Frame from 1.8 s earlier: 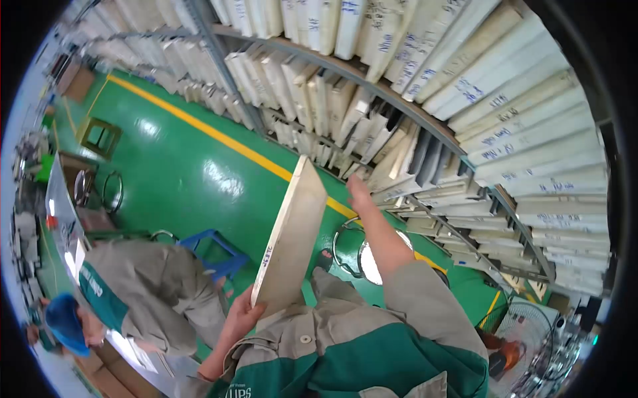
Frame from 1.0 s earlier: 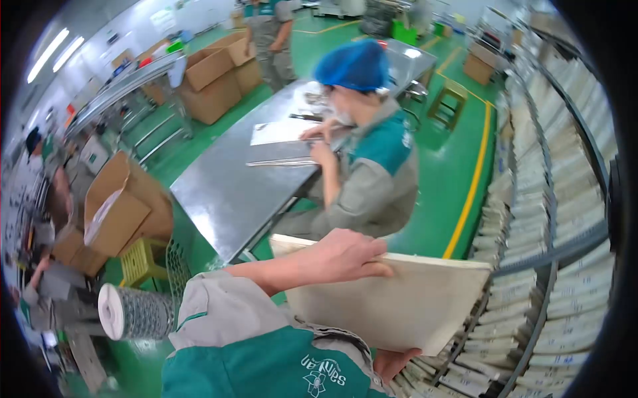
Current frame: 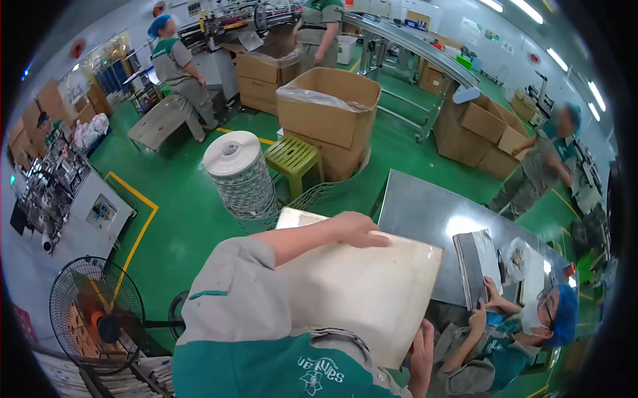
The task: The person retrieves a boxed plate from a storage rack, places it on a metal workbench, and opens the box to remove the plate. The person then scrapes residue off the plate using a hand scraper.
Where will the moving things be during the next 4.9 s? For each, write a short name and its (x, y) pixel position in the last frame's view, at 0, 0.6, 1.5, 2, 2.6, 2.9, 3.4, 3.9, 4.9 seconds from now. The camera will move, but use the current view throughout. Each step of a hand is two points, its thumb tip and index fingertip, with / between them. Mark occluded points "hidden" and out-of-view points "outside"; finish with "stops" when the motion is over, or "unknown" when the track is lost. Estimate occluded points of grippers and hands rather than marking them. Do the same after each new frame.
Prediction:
large flat cream cardboard box: (354, 291) (324, 279) (312, 240) (319, 237) (314, 237) (314, 234) (347, 239) (316, 226) (411, 221)
paper folder with blue writing: hidden hidden hidden hidden hidden (391, 275) (400, 265) (419, 240) (448, 251)
left hand: (387, 245)/(368, 242) (344, 226)/(324, 223) (332, 206)/(318, 208) (336, 206)/(319, 209) (340, 206)/(323, 210) (335, 206)/(320, 206) (331, 203)/(323, 203) (297, 193)/(283, 197) (378, 191)/(371, 201)
right hand: (420, 329)/(417, 321) (389, 305)/(385, 296) (379, 253)/(374, 248) (376, 256)/(375, 249) (373, 263)/(375, 248) (389, 251)/(389, 249) (422, 251)/(416, 250) (465, 258)/(462, 256) (464, 286)/(463, 285)

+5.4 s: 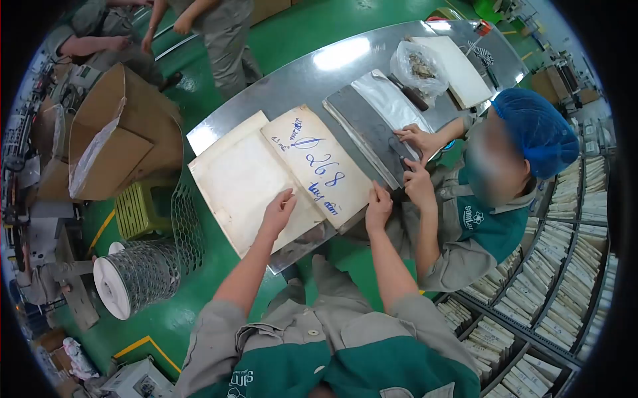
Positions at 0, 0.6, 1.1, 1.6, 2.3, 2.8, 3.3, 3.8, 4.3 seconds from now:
paper folder with blue writing: (314, 167) (282, 172) (278, 194) (272, 195) (255, 196) (269, 198) (264, 190) stops
dark grey rectangular plate: hidden (313, 172) (304, 178) (296, 184) (277, 186) (293, 184) stops
left hand: (294, 199)/(291, 190) (291, 179)/(290, 181) (254, 210)/(253, 206) (242, 215)/(241, 212) (226, 215)/(208, 209) (241, 217)/(222, 210) (239, 218)/(219, 211) (248, 228)/(225, 205) (266, 233)/(258, 215)
right hand: (373, 190)/(374, 183) (302, 240)/(300, 231) (327, 226)/(346, 200) (335, 219)/(336, 208) (315, 218)/(314, 205) (330, 216)/(330, 204) (327, 217)/(326, 203) (325, 222)/(329, 206) (332, 245)/(339, 226)

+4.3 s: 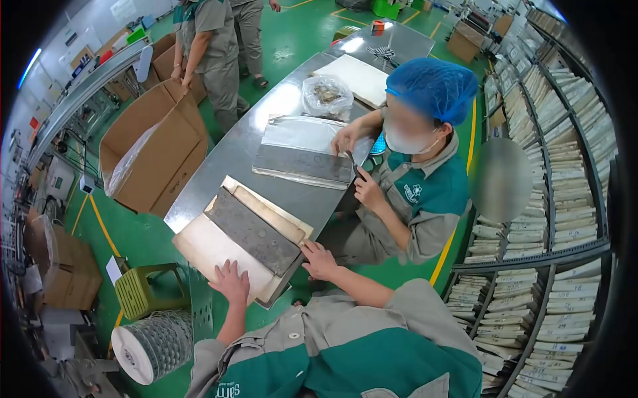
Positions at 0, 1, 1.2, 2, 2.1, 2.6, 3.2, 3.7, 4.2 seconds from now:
black-handled hand scraper: (356, 171) hidden hidden (330, 170) (325, 178) (303, 217) (327, 253) (264, 272) (240, 265)
left hand: (246, 276)/(235, 262) (271, 298)/(251, 271) (270, 299)/(251, 271) (269, 299)/(251, 271) (269, 299)/(251, 270) (269, 298)/(252, 269) (272, 281)/(263, 266) (252, 239)/(261, 243) (237, 236)/(241, 247)
right hand: (303, 266)/(301, 248) (323, 217)/(328, 206) (341, 200)/(349, 182) (325, 195)/(328, 175) (317, 196)/(322, 183) (297, 234)/(301, 224) (319, 271)/(321, 262) (325, 248)/(325, 245) (379, 264)/(381, 261)

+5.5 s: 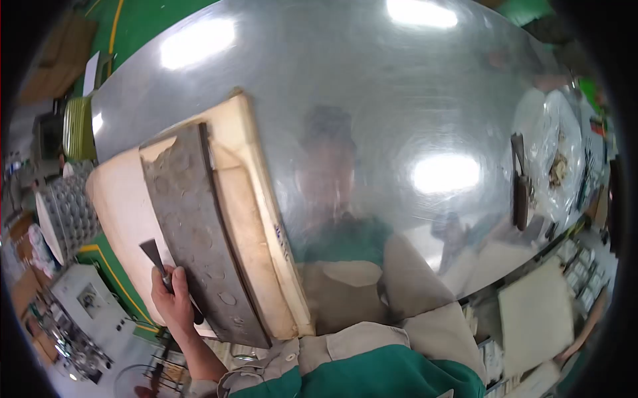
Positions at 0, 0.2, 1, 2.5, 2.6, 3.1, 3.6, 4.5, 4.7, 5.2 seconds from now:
large flat cream cardboard box: (214, 224) (214, 224) (214, 224) (292, 231) (286, 224) (305, 237) (305, 237) (305, 237) (285, 228) (266, 198)
paper folder with blue writing: (164, 234) (164, 234) (190, 254) (234, 214) (232, 202) (242, 198) (259, 194) (146, 227) (125, 251) (154, 220)
dark grey rectangular plate: (199, 234) (199, 234) (214, 272) (312, 209) (307, 203) (378, 214) (461, 227) stops
black-handled hand scraper: (169, 281) (173, 278) (157, 282) (386, 272) (379, 262) (450, 268) (509, 269) (436, 247) (416, 242) (389, 228)
left hand: (177, 268)/(174, 277) (185, 271)/(173, 264) (144, 277)/(139, 268) (232, 307)/(173, 287) (226, 297)/(184, 274) (236, 296)/(210, 274) (212, 291)/(174, 269) (162, 303)/(177, 290) (145, 309)/(148, 297) (167, 299)/(162, 281)
right hand: (355, 238)/(360, 229) (403, 283)/(402, 271) (252, 349)/(220, 334) (349, 280)/(363, 268) (342, 268)/(356, 259) (420, 274)/(430, 260) (487, 279)/(496, 263) (415, 260)/(438, 250) (387, 261)/(416, 250) (354, 232)/(372, 231)

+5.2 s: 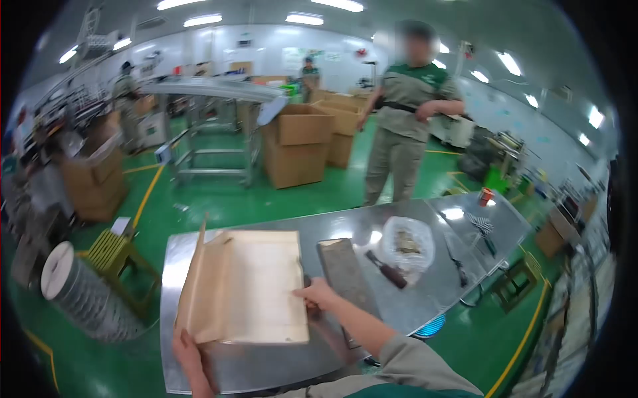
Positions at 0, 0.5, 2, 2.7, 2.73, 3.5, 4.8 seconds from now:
large flat cream cardboard box: (259, 287) (254, 282) (229, 291) stops
paper folder with blue writing: (207, 284) (205, 281) (170, 278) stops
dark grey rectangular plate: (349, 287) (349, 287) (349, 287) (335, 305) (333, 307) (330, 311) (330, 311)
black-handled hand scraper: (308, 289) (310, 287) (341, 288) (356, 293) (355, 295) (343, 282) (345, 276)
left hand: (185, 329)/(181, 328) (191, 326)/(186, 324) (140, 324)/(123, 312) (335, 322)/(330, 300) (333, 323)/(328, 301) (349, 316)/(342, 288) (347, 315)/(342, 288)
right hand: (294, 292)/(303, 294) (292, 284)/(301, 284) (330, 291)/(337, 291) (349, 300)/(353, 295) (348, 301)/(352, 296) (341, 290)/(333, 273) (341, 286)/(334, 267)

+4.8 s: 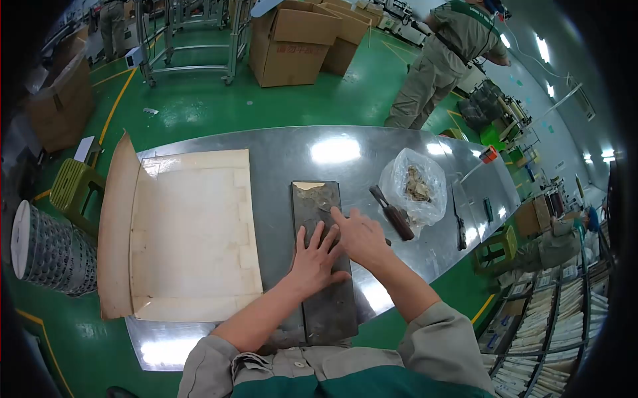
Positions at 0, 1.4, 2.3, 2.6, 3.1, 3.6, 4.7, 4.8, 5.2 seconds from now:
right hand: (344, 237)/(338, 210) (340, 227)/(343, 220) (338, 229)/(338, 208) (337, 227)/(338, 206) (336, 223)/(338, 208) (335, 227)/(336, 207) (334, 217)/(337, 200) (336, 218)/(337, 202) (335, 224)/(336, 202)

